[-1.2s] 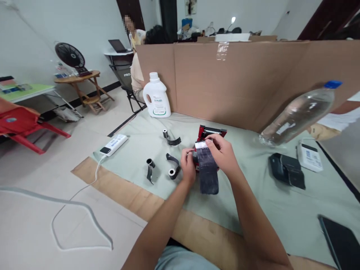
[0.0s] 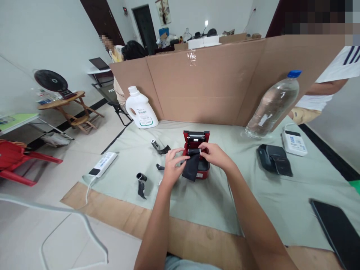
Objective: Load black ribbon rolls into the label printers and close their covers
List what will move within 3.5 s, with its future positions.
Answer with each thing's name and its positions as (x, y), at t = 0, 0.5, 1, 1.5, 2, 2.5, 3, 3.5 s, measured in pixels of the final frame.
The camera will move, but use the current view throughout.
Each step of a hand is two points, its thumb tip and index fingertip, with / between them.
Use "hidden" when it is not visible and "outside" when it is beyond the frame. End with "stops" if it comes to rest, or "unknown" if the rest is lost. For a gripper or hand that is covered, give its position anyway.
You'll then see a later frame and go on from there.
black ribbon roll with wide tail: (192, 156) (196, 156) (196, 159) (196, 163) hidden hidden hidden hidden
thin black ribbon roll: (158, 147) (158, 147) (158, 147) (158, 147) (158, 147) (158, 147) (159, 146) (141, 155)
left hand: (185, 159)/(190, 158) (189, 167)/(196, 164) (190, 171)/(197, 168) (190, 174)/(196, 172) (182, 155)/(182, 154) (186, 156)/(183, 157) (157, 142)/(155, 139) (145, 152)/(147, 149)
right hand: (202, 154)/(198, 151) (203, 153)/(197, 149) (211, 136)/(209, 132) (208, 147)/(206, 140) (208, 154)/(206, 147) (208, 155)/(207, 150) (211, 161)/(208, 157) (210, 161)/(208, 157)

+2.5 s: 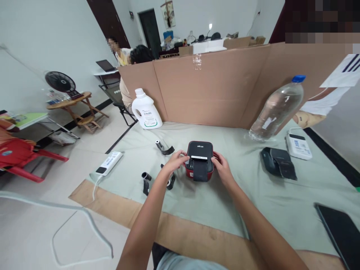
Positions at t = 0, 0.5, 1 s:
thin black ribbon roll: (162, 147) (163, 146) (146, 155)
left hand: (190, 157)/(187, 158) (161, 143)/(160, 140) (150, 152)/(152, 149)

